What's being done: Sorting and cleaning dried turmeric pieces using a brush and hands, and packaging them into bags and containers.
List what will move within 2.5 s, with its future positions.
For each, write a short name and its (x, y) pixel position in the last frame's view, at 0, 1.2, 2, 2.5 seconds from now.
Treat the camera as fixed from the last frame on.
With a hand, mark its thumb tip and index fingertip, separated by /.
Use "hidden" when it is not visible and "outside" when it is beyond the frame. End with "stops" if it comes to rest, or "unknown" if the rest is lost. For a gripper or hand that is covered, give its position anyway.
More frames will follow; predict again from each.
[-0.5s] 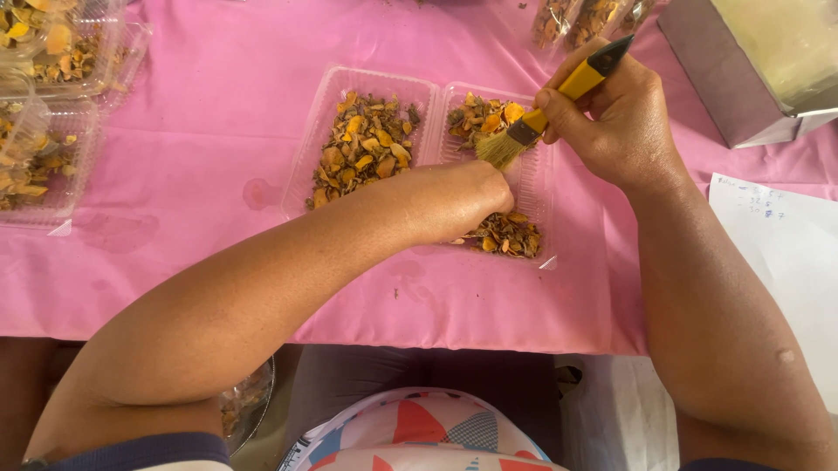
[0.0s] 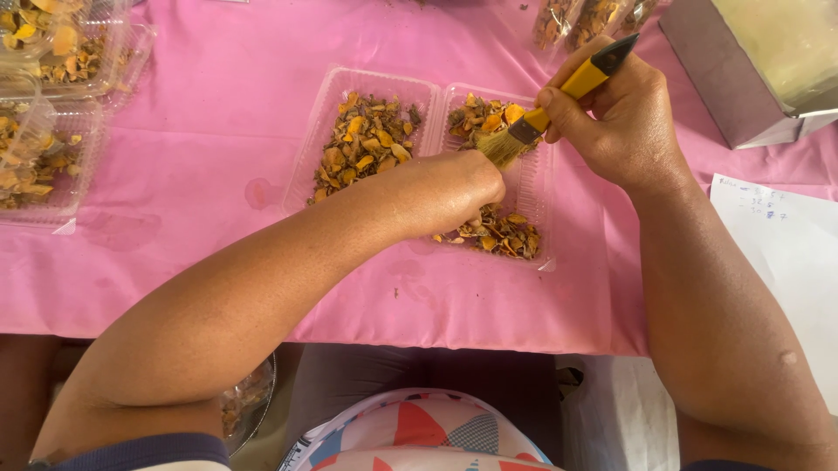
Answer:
yellow-handled paintbrush: (555, 101) (609, 89) (615, 78) (667, 48)
small bunch of dried turmeric pieces: hidden (461, 181) (470, 191) (471, 139)
left hand: (457, 215)/(464, 217) (471, 165)/(478, 160) (479, 176)/(488, 169) (478, 137)/(480, 127)
right hand: (542, 94)/(553, 93) (591, 59)/(603, 68) (614, 44)/(629, 50) (667, 18)/(661, 29)

